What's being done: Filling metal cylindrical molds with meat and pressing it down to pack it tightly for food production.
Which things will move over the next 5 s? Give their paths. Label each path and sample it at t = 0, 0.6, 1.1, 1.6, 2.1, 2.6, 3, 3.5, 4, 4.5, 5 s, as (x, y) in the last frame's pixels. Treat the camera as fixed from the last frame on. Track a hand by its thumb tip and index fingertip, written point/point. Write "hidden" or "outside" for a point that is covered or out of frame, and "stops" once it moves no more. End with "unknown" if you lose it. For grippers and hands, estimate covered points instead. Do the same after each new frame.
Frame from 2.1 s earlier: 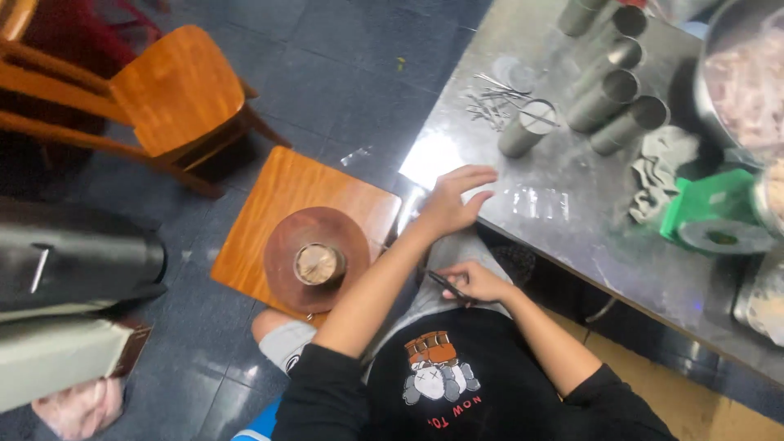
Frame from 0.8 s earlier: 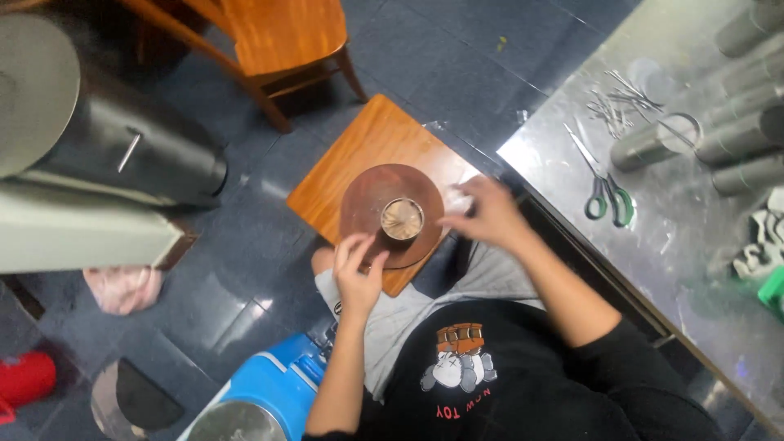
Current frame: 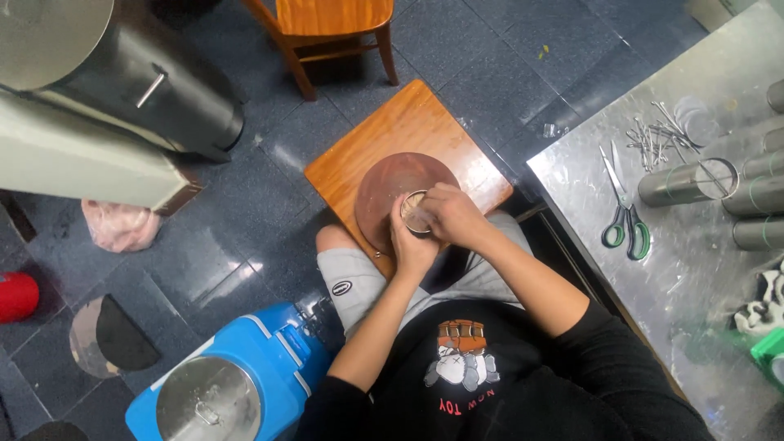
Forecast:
left hand: (442, 228)/(402, 196) (445, 247)/(392, 199) (430, 243)/(432, 186) (439, 237)/(429, 179) (419, 247)/(425, 189) (417, 232)/(410, 189) (423, 214)/(421, 206) (424, 213)/(421, 216) (414, 212)/(413, 211) (415, 217)/(415, 219) (418, 214)/(413, 218)
right hand: (424, 220)/(425, 215) (423, 224)/(417, 224) (426, 211)/(425, 213) (425, 208)/(424, 212) (410, 208)/(418, 213) (412, 214)/(418, 206) (417, 212)/(419, 202) (424, 218)/(424, 204) (420, 211)/(423, 202) stops

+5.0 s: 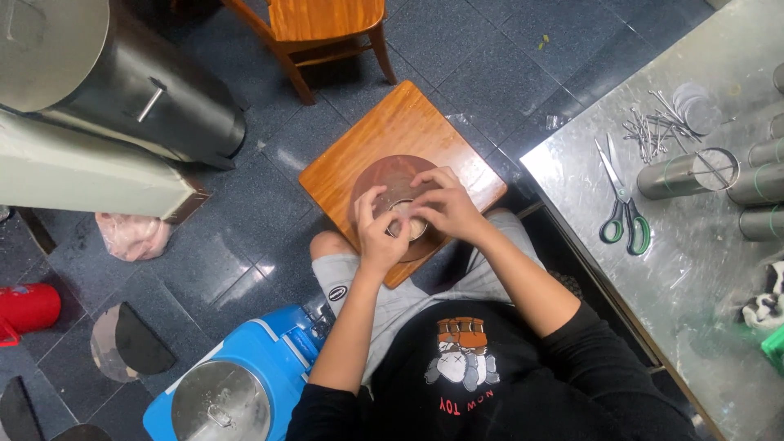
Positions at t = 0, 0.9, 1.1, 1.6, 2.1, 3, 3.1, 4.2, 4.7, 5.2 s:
left hand: (406, 218)/(400, 223) (398, 217)/(395, 215) (402, 219)/(399, 215) (403, 227)/(402, 224) (409, 241)/(406, 218) (428, 249)/(419, 218) (430, 253)/(421, 218) (439, 248)/(444, 215) (446, 249)/(451, 216) (445, 249)/(439, 208)
right hand: (410, 212)/(411, 208) (409, 214)/(410, 197) (407, 214)/(409, 208) (423, 216)/(402, 209) (431, 229)/(421, 224) (420, 236)/(418, 234) (421, 236)/(419, 234) (498, 225)/(492, 223) (617, 229)/(623, 223) (546, 225)/(545, 221)

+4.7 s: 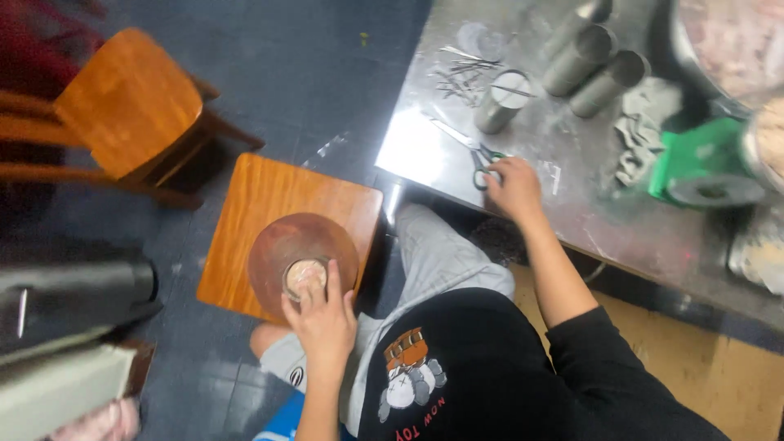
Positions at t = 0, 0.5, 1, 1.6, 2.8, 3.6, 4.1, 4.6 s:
left hand: (348, 290)/(331, 261) (349, 290)/(320, 260) (353, 293)/(322, 262) (351, 291)/(326, 268) (340, 294)/(329, 283) (339, 298)/(326, 272) (341, 298)/(324, 270) (326, 291)/(322, 275)
right hand: (485, 176)/(488, 168) (429, 208)/(427, 205) (400, 238)/(397, 232) (292, 272)/(287, 266) (327, 274)/(300, 277) (319, 269)/(296, 274) (374, 266)/(367, 260) (420, 301)/(414, 295)

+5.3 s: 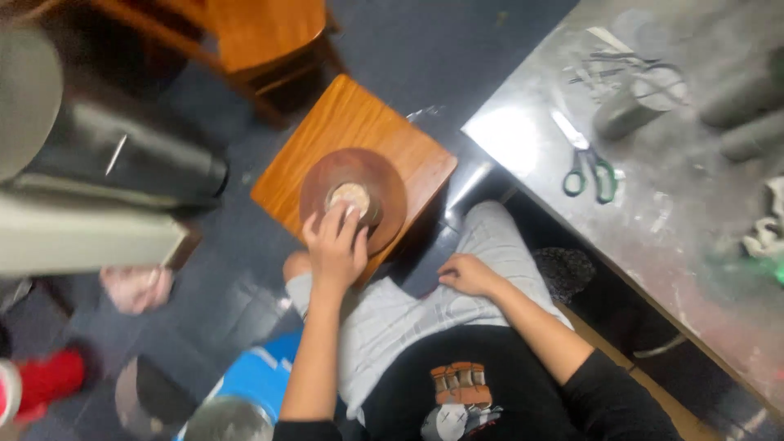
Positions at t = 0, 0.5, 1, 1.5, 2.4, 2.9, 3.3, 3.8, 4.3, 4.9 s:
left hand: (367, 227)/(359, 210) (365, 221)/(357, 200) (362, 220)/(352, 200) (363, 223)/(352, 201) (371, 227)/(360, 202) (372, 235)/(361, 206) (375, 234)/(365, 210) (335, 227)/(333, 212) (358, 224)/(354, 212) (363, 230)/(358, 208)
right hand: (437, 278)/(436, 274) (438, 280)/(433, 275) (622, 207)/(617, 195) (606, 180)/(607, 174) (479, 230)/(468, 223) (442, 253)/(441, 251) (442, 242)/(442, 243) (448, 242)/(444, 246) stops

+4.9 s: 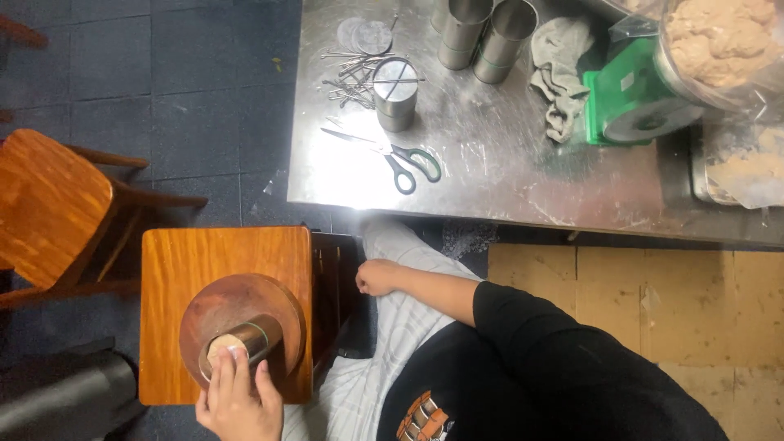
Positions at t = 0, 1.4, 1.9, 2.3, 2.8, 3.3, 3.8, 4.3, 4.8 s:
left hand: (261, 361)/(241, 348) (275, 372)/(244, 348) (278, 374)/(243, 346) (275, 377)/(242, 349) (277, 374)/(241, 346) (276, 371)/(246, 345) (276, 362)/(240, 347) (274, 353)/(240, 344) (270, 353)/(243, 342)

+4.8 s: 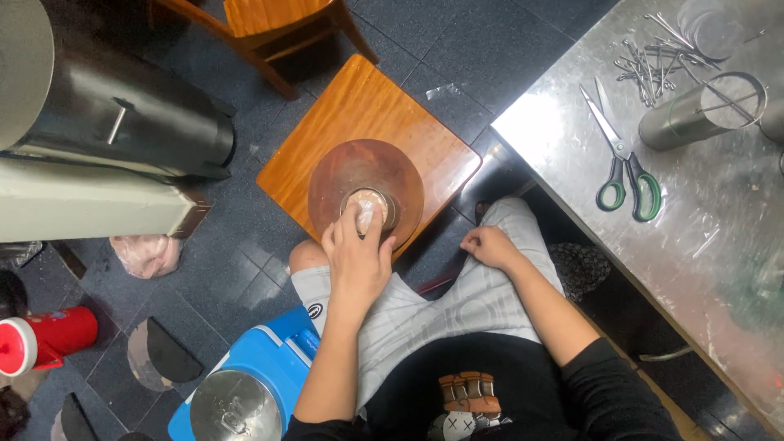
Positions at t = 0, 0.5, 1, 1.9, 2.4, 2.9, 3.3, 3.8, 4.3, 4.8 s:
round metal disc lid: hidden hidden hidden hidden hidden hidden (383, 190) (365, 208) (374, 208) (374, 208)
left hand: (393, 237)/(380, 210) (386, 239)/(380, 211) (385, 239)/(383, 213) (379, 236)/(381, 209) (373, 238)/(375, 210) (378, 238)/(374, 206) (380, 243)/(376, 227) (373, 233)/(370, 210) (384, 232)/(379, 215) (386, 232)/(389, 212)
right hand: (461, 245)/(463, 247) (459, 244)/(462, 245) (458, 244)/(461, 244) (636, 16)/outside (680, 30)/(731, 17) (668, 15)/outside (381, 223)/(372, 161) (376, 248)/(354, 198) (649, 98)/(643, 94) (645, 95)/(650, 88)

